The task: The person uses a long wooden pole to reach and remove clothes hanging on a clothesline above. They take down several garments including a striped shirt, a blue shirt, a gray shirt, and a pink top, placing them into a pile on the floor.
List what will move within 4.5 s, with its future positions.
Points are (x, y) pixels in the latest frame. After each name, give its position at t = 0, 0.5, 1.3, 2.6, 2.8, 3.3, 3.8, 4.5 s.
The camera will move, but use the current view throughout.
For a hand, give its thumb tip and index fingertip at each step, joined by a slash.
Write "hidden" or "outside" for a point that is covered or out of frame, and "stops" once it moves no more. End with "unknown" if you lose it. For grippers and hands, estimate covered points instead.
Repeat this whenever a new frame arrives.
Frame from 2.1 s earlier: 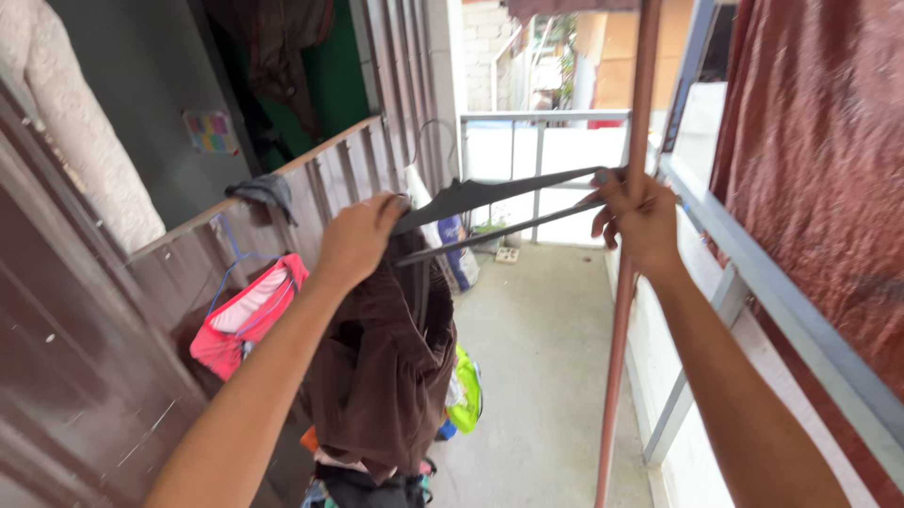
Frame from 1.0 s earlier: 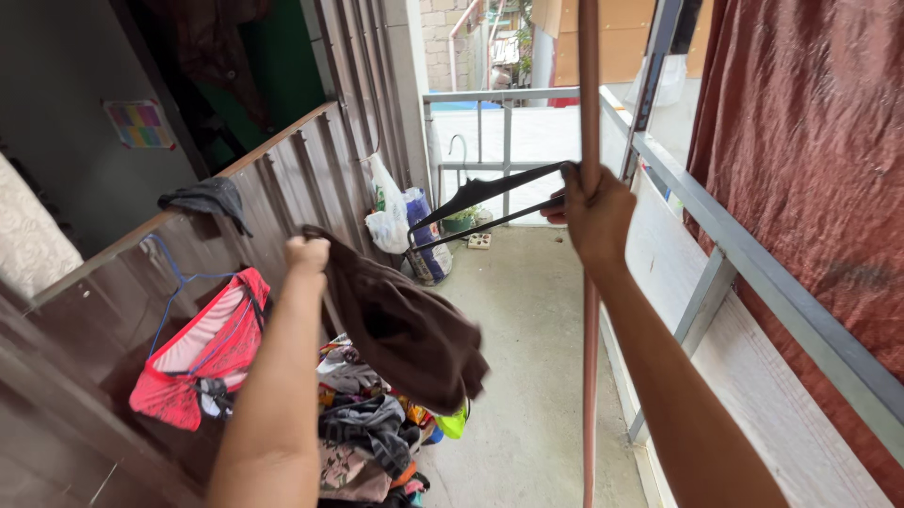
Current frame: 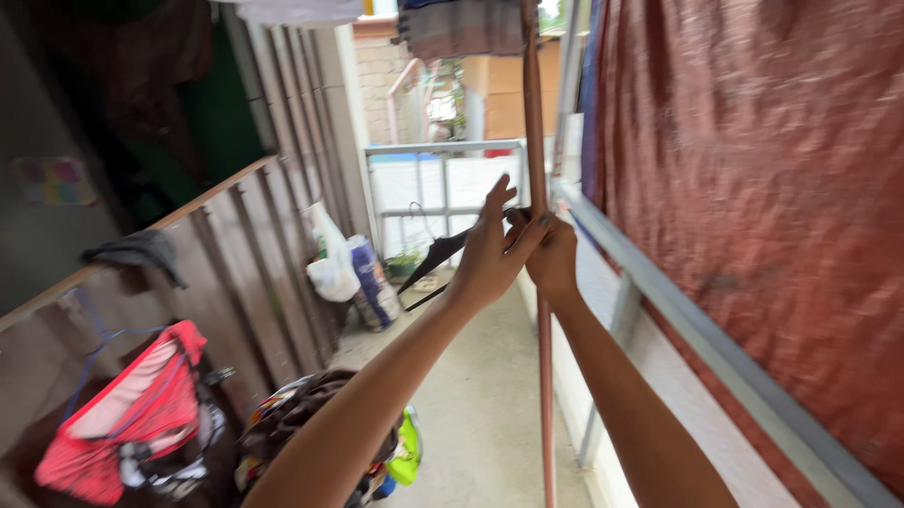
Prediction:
long wooden forked pole: (542, 275) (632, 274) (649, 274) (596, 286) (590, 290) (576, 285) (516, 288) (476, 214)
black plastic hanger: (445, 257) (756, 210) outside outside stops
left hand: (540, 223)/(506, 185) (666, 186)/(657, 185) (680, 188)/(663, 190) (612, 214)/(599, 215) (607, 216)/(595, 219) (594, 225)/(582, 223) (528, 231)/(522, 230) (486, 288)/(489, 279)
right hand: (516, 219)/(513, 223) (693, 254)/(736, 211) outside (571, 262)/(587, 231) (565, 268)/(578, 243) (552, 269)/(565, 245) (494, 277)/(507, 257) (451, 156)/(465, 133)

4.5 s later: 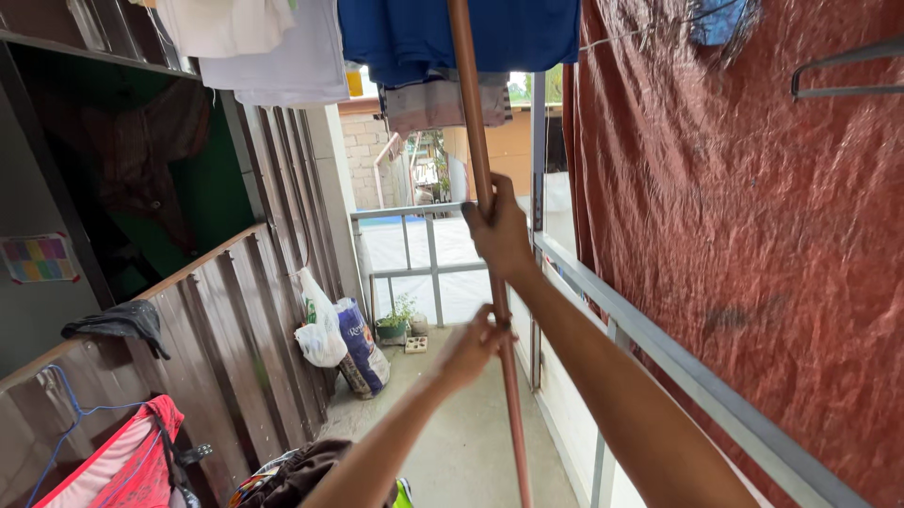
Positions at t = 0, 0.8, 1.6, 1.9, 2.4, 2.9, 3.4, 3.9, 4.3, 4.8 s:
long wooden forked pole: (493, 261) (502, 144) outside outside (526, 13) (515, 4) outside outside (555, 81) (522, 182)
pale green tank top: hidden outside outside outside outside outside outside outside (569, 53) (524, 130)
rainbow striped shorts: outside outside outside outside outside outside outside outside (454, 73) (633, 104)
left hand: (505, 331)/(507, 323) (503, 125)/(494, 124) outside outside outside outside outside outside outside outside
right hand: (471, 209)/(481, 189) (499, 162)/(500, 145) outside outside (523, 57)/(535, 19) (515, 44)/(522, 8) outside outside (553, 19)/(550, 36) (505, 138)/(507, 138)

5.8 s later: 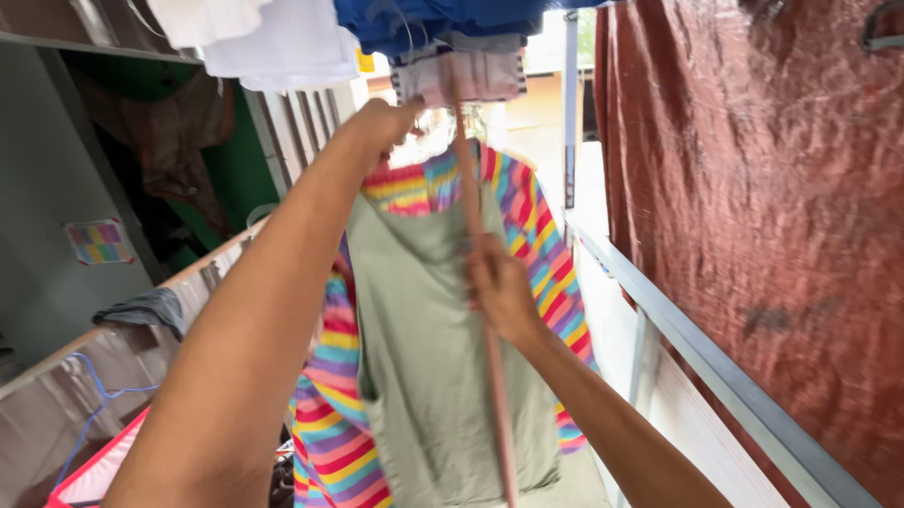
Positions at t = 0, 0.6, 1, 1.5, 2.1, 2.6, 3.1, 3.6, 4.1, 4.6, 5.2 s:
long wooden forked pole: (483, 289) outside stops
pale green tank top: (445, 360) (413, 401) (433, 436) (447, 422) (399, 502) outside (312, 458) (251, 425) stops
rainbow striped shorts: (530, 268) (524, 355) (552, 404) (328, 465) (338, 382) (285, 500) outside outside (335, 416) outside (453, 479)
bunch of wire hangers: (421, 120) (377, 242) (392, 254) (362, 304) (303, 295) (202, 338) (75, 414) (108, 385) (193, 391) (165, 347) (175, 482)
left hand: (422, 100)/(414, 135) (385, 232)/(371, 261) (408, 246)/(399, 274) (383, 301)/(380, 315) (317, 284)/(332, 287) (228, 331)/(232, 323) (118, 418)/(104, 441) (133, 379)/(146, 403) (254, 355)/(258, 386) (137, 310)/(165, 330) (194, 445)/(203, 449)
right hand: (474, 254)/(466, 257) (500, 276)/(507, 262) (476, 299)/(493, 290) (512, 265)/(522, 267) (394, 389)/(398, 366) (382, 454)/(393, 445) (311, 342)/(325, 349) (296, 325)/(276, 360) (410, 294)/(403, 291) (384, 455)/(374, 428) (394, 368)/(387, 370)

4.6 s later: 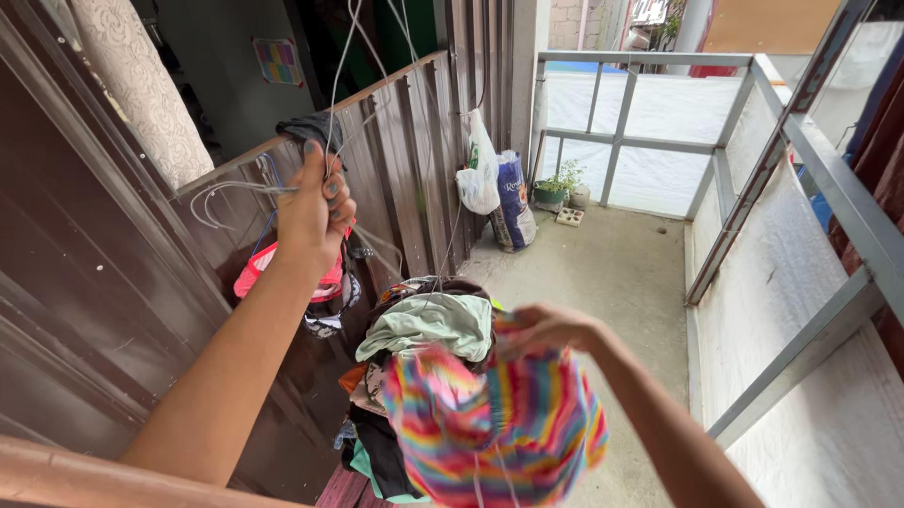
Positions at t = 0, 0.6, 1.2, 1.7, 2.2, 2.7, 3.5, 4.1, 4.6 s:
long wooden forked pole: (113, 485) (113, 485) (113, 485) (113, 485) (444, 218) (821, 246) outside outside outside
rainbow striped shorts: (494, 416) (550, 388) (462, 337) stops
bunch of wire hangers: (339, 190) (329, 312) (362, 279) (565, 236) (884, 296) outside hidden hidden hidden
left hand: (314, 145)/(336, 172) (340, 283)/(346, 288) (367, 238)/(371, 243) (551, 183)/(532, 162) outside outside outside outside outside
right hand: (502, 351)/(493, 321) (519, 268)/(511, 267) (401, 243)/(385, 234) (535, 209)/(534, 202) (780, 210)/(782, 214) outside outside outside outside

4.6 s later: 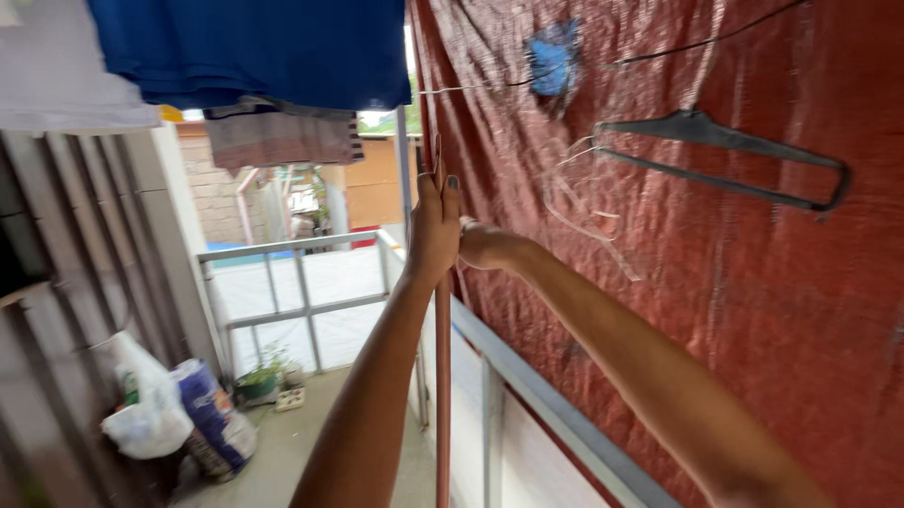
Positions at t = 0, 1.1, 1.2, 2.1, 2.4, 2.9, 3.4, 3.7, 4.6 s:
long wooden forked pole: (442, 325) (331, 383) (317, 380) (147, 175) (175, 155) (148, 123) (145, 58) (203, 66) (196, 42)
left hand: (453, 183)/(440, 184) (345, 458)/(342, 444) (333, 450)/(336, 442) (224, 111)/(228, 116) outside (241, 95)/(229, 47) outside outside outside
right hand: (457, 244)/(460, 241) (284, 316)/(303, 337) (268, 314)/(288, 332) (228, 84)/(249, 55) (230, 193)/(252, 161) outside (238, 81)/(258, 26) (275, 153)/(292, 112) (270, 118)/(294, 91)

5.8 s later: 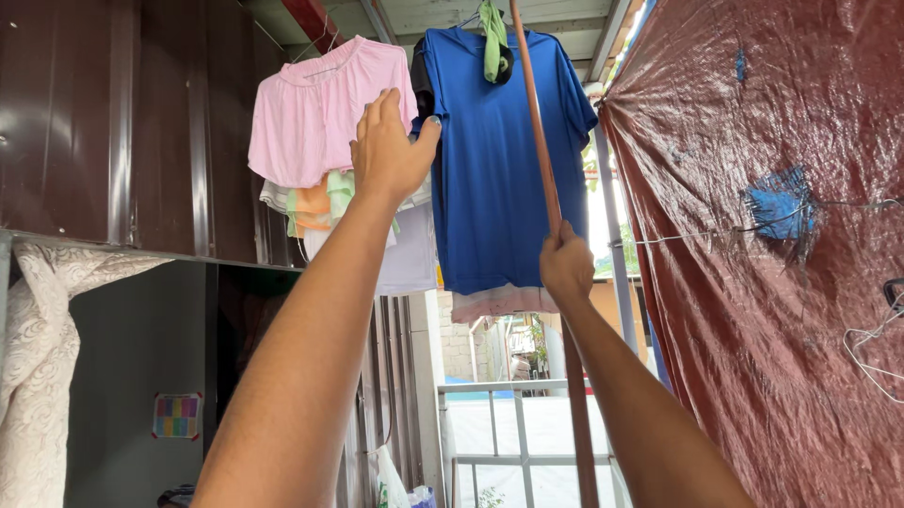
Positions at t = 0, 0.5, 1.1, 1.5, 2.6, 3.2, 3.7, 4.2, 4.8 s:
long wooden forked pole: (559, 254) (543, 269) (539, 289) (537, 288) (542, 285) (550, 274) (579, 265) (571, 271) (557, 350)
blue T-shirt: (506, 158) (506, 158) (506, 158) (506, 158) (506, 158) (535, 160) (551, 125) (591, 164) (590, 321)
left hand: (434, 124)/(392, 89) (439, 132)/(396, 95) (431, 140)/(386, 104) (427, 143)/(384, 107) (424, 153)/(383, 117) (423, 157)/(386, 120) (419, 165)/(383, 129) (475, 161)/(440, 123) (468, 183)/(441, 154)
right hand: (552, 234)/(561, 222) (543, 301)/(552, 281) (542, 347)/(556, 325) (542, 347)/(558, 327) (546, 345)/(559, 323) (543, 274)/(560, 260) (568, 236)/(585, 224) (560, 247)/(563, 258) (541, 325)/(541, 348)

